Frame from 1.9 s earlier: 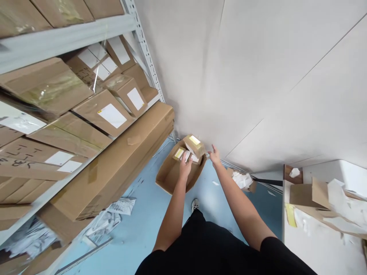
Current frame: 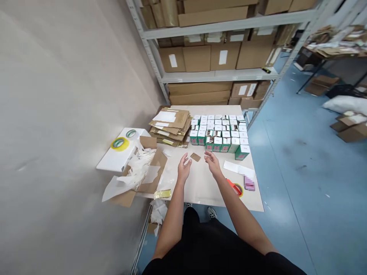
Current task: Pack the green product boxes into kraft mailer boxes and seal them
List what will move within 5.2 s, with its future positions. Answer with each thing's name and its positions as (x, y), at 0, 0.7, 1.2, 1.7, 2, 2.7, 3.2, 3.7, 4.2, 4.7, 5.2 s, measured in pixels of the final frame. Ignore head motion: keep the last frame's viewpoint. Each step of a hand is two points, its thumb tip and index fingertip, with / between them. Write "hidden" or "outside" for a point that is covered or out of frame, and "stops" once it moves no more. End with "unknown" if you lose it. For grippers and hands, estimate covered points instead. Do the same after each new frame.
orange and blue tape dispenser: (235, 188) (235, 188) (235, 188) (232, 187) (233, 183) (232, 166) (229, 166) (219, 169) (212, 160) (173, 151) (123, 159)
right hand: (205, 157)/(204, 152) (213, 156)/(217, 151) (228, 168)/(231, 163) (228, 192)/(231, 188) (230, 187)/(232, 185) (229, 175)/(228, 162) (226, 175)/(226, 168) (220, 178)/(219, 171) (210, 167)/(211, 163) (169, 157)/(174, 156) (121, 165)/(125, 163)

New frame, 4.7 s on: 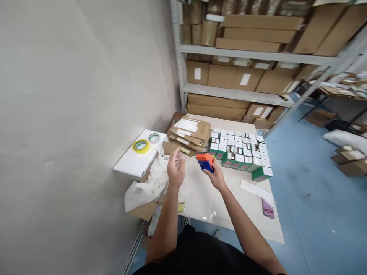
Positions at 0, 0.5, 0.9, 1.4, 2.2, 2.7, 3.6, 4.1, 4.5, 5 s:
orange and blue tape dispenser: (206, 162) (146, 162) (132, 165) (133, 161) stops
green product box: hidden hidden hidden hidden (233, 154) (229, 157) (216, 174) (206, 180) stops
left hand: (184, 157)/(180, 147) (113, 174)/(107, 169) (94, 184)/(88, 179) (155, 152)/(155, 147) (231, 159)/(230, 155) (228, 165)/(228, 159) (217, 178)/(215, 170) (205, 182)/(204, 174) (204, 187)/(205, 174) (205, 186)/(206, 175)
right hand: (204, 169)/(206, 167) (145, 169)/(148, 167) (129, 169)/(133, 167) (170, 156)/(170, 154) (239, 164)/(239, 159) (234, 168)/(234, 163) (221, 174)/(221, 175) (210, 180)/(211, 185) unknown

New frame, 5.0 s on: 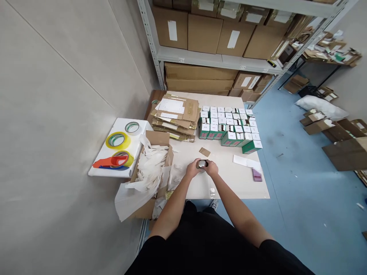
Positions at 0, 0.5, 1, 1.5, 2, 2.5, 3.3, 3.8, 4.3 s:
green product box: (202, 164) (202, 165) (206, 167) (211, 173) stops
pale green bottle: (202, 163) (202, 164) (212, 157) (222, 152) (219, 154) (225, 152) (220, 151) (219, 149) (216, 154)
left hand: (202, 171)/(201, 159) (203, 172)/(200, 159) (205, 171)/(201, 160) (213, 152)/(206, 139) (225, 147)/(205, 124) (235, 145)/(208, 119) (229, 147)/(206, 120) (223, 145)/(201, 123) (222, 150)/(211, 133)
right hand: (203, 167)/(204, 164) (202, 168)/(204, 165) (213, 151)/(220, 149) (223, 142)/(230, 139) (224, 165)/(219, 141) (224, 166)/(230, 136) (218, 165)/(230, 136) (216, 166)/(228, 138) (213, 166)/(222, 143)

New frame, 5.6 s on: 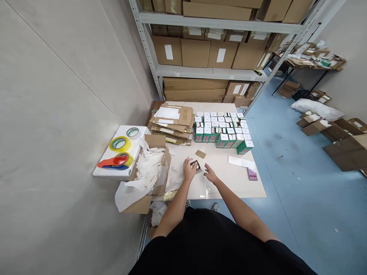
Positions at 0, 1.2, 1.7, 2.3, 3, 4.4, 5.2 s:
orange and blue tape dispenser: (116, 162) (116, 162) (116, 162) (116, 166) (149, 145) (245, 178) (246, 182)
green product box: (196, 167) (188, 154) stops
left hand: (195, 164)/(193, 159) (188, 155)/(184, 150) (172, 152)/(169, 147) (104, 185)/(97, 179) (114, 172)/(109, 166) (229, 155)/(223, 149) (182, 147)/(180, 143)
right hand: (204, 175)/(204, 163) (190, 161)/(188, 152) (183, 156)/(183, 152) (121, 172)/(117, 164) (154, 153)/(152, 152) (245, 177)/(244, 175) (201, 147)/(200, 140)

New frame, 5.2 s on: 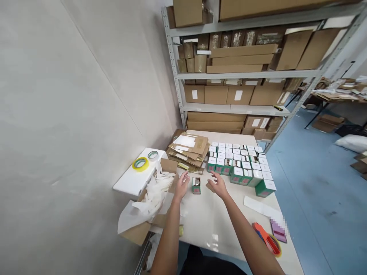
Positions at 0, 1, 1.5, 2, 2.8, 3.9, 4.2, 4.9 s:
kraft mailer box with white labels: (190, 144) (188, 143) (188, 141) (199, 142) (221, 194) (220, 202) (222, 204) (221, 206)
left hand: (190, 175)/(189, 170) (177, 147)/(176, 145) unknown
right hand: (209, 179)/(209, 171) (189, 161)/(190, 153) (190, 154)/(191, 150) (215, 148)/(220, 144) (246, 199)/(247, 197) (234, 201)/(236, 197) (234, 203)/(234, 204) (235, 212)/(241, 205)

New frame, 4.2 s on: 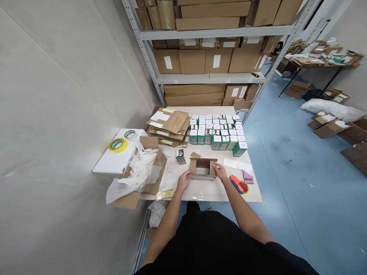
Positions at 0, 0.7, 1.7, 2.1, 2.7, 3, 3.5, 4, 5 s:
orange and blue tape dispenser: (239, 184) (239, 184) (238, 181) (236, 184) (244, 173) (225, 162) (213, 167) stops
left hand: (192, 176)/(192, 173) (191, 170)/(186, 160) (200, 172)/(195, 165) (199, 172)/(195, 165) (202, 173)/(198, 166) (204, 173)/(200, 165) (203, 173)/(200, 164) (209, 170)/(212, 168) (191, 159)/(190, 159)
right hand: (212, 165)/(212, 167) (214, 172)/(219, 166) (235, 175)/(237, 172) (233, 191)/(235, 184) (243, 178)/(243, 176) (226, 169)/(226, 167) (213, 174)/(213, 171) (213, 173)/(213, 170) (214, 166)/(215, 164)

